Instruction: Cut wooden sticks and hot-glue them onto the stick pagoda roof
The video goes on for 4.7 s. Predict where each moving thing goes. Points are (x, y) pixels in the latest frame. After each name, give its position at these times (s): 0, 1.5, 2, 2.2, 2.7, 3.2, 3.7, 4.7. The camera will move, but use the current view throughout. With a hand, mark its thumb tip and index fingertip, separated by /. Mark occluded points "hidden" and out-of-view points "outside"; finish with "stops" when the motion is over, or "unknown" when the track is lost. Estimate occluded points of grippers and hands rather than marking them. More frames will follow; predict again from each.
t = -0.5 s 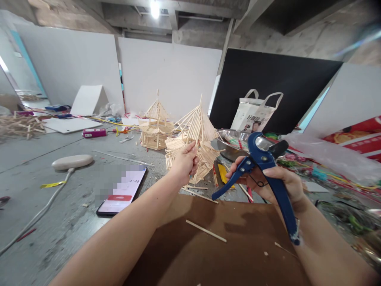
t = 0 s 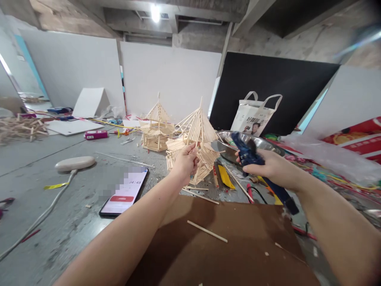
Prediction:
blue pipe cutter: (255, 161) (256, 185) (243, 201) (256, 191) (253, 179) (251, 179) (250, 180) (245, 180)
thin wooden stick: (197, 145) (194, 144) (200, 147) (215, 139) (239, 152) (246, 162) (245, 162) (241, 164)
left hand: (198, 149)/(200, 144) (196, 149)/(197, 143) (202, 154)/(202, 146) (212, 155)/(212, 146) (230, 164)/(237, 159) (233, 173)/(240, 170) (231, 174)/(236, 171) (230, 173)/(235, 175)
right hand: (242, 167)/(236, 158) (246, 190)/(240, 186) (242, 205)/(240, 197) (248, 193)/(244, 180) (247, 185)/(241, 173) (246, 185)/(242, 171) (246, 186)/(241, 174) (242, 187)/(238, 181)

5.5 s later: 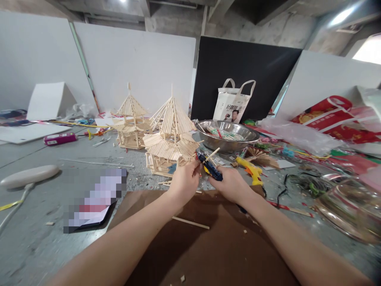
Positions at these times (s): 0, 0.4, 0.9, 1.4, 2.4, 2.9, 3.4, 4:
blue pipe cutter: (213, 171) (213, 171) (213, 171) (213, 171) (214, 170) (218, 169) (213, 185) (213, 185)
thin wooden stick: (210, 156) (209, 158) (209, 157) (211, 158) (212, 157) (204, 148) (208, 162) (206, 173)
left hand: (201, 166)/(203, 169) (203, 165)/(204, 173) (201, 166)/(203, 171) (204, 167)/(205, 174) (204, 166)/(205, 172) (200, 159)/(200, 168) (202, 167)/(196, 178) (204, 174)/(200, 182)
right hand: (211, 176)/(213, 179) (211, 178)/(211, 177) (210, 176)/(212, 177) (212, 177)/(213, 176) (211, 177)/(212, 174) (215, 177)/(212, 164) (217, 167)/(217, 163) (209, 175)/(208, 173)

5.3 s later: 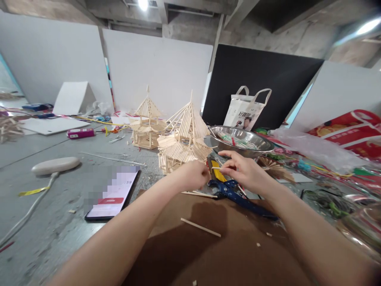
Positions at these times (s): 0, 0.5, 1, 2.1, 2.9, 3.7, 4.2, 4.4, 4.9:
yellow hot glue gun: (270, 183) (270, 183) (270, 183) (270, 183) (270, 183) (270, 183) (270, 183) (273, 169) (277, 147)
thin wooden stick: (215, 168) (198, 144) (191, 136) (190, 133) (191, 135) stops
left hand: (207, 175)/(206, 183) (200, 145)/(199, 150) (189, 137)/(187, 142) (193, 136)/(188, 141) (194, 137)/(189, 140) (191, 136)/(188, 140) (191, 137)/(189, 140) (191, 137)/(189, 140) (193, 139)/(192, 144)
right hand: (222, 168)/(217, 156) (198, 143)/(200, 142) (197, 130)/(201, 122) (189, 127)/(200, 117) (189, 126)/(200, 117) (213, 134)/(215, 130) unknown

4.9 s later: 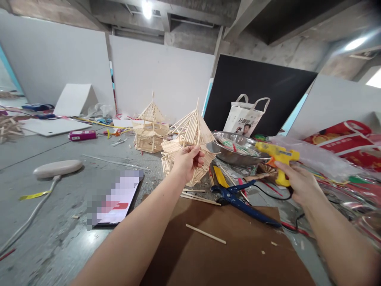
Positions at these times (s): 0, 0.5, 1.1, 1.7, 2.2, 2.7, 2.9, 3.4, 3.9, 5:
yellow hot glue gun: (280, 156) (249, 135) (225, 137) (224, 137) (224, 138) (225, 134) (225, 135) (226, 131) (231, 128) (228, 134)
left hand: (200, 145)/(198, 150) (204, 149)/(201, 154) (207, 151)/(204, 156) (207, 151)/(204, 156) (207, 151)/(204, 157) (205, 151)/(203, 157) (205, 151)/(203, 156) (204, 150)/(202, 155) (200, 144)/(196, 150) (197, 142)/(194, 148)
right hand: (274, 164)/(277, 165) (238, 146)/(235, 144) (214, 148)/(221, 154) (214, 149)/(219, 153) (214, 148)/(220, 154) (214, 143)/(221, 152) (213, 145)/(220, 150) (214, 139)/(217, 144) (217, 135)/(219, 141) (216, 139)/(216, 142)

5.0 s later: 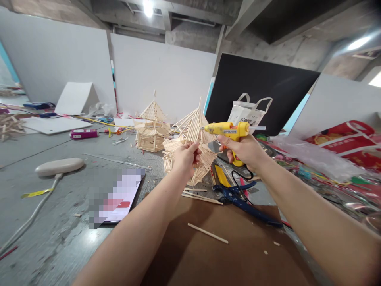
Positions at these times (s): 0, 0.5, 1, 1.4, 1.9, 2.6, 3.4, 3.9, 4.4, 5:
yellow hot glue gun: (231, 133) (231, 132) (231, 132) (231, 132) (230, 133) (253, 147) (271, 167) (272, 177) (273, 183) (281, 187)
left hand: (200, 141)/(196, 147) (200, 140)/(196, 147) (200, 141)/(196, 148) (200, 141)/(196, 148) (200, 141)/(195, 147) (199, 141)/(194, 148) (222, 164)/(210, 171) (238, 217)/(228, 216) (213, 224)/(209, 217) (211, 236)/(208, 234)
right hand: (219, 138)/(219, 141) (219, 138)/(217, 140) (219, 138)/(217, 140) (218, 137)/(217, 141) (219, 140)/(218, 143) (242, 150)/(242, 156) (261, 166)/(261, 171) unknown

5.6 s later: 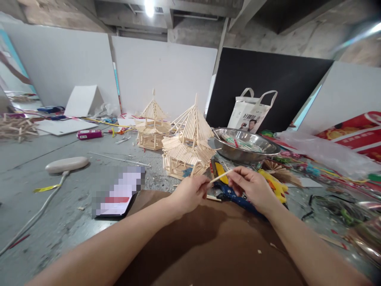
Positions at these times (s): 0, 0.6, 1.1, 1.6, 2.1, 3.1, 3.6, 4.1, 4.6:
blue pipe cutter: (238, 199) (238, 199) (238, 199) (238, 199) (238, 199) (244, 185) (260, 167) (249, 174) (234, 181)
thin wooden stick: (219, 177) (197, 144) (194, 141) (192, 141) (193, 142) (192, 148) (214, 158) (215, 165) (216, 167)
left hand: (211, 183)/(210, 192) (196, 149)/(196, 143) (194, 148)/(194, 141) (193, 147)/(193, 141) (192, 148)/(194, 142) (193, 155)/(194, 148) (208, 167)/(214, 158) (209, 175)/(214, 167) (208, 177)/(213, 169)
right hand: (229, 173)/(228, 179) (203, 141)/(204, 144) (198, 135)/(202, 141) (196, 134)/(201, 140) (231, 166)/(233, 173) (244, 191)/(244, 187) (246, 180)/(242, 175) (238, 187)/(232, 180) (234, 191)/(231, 176)

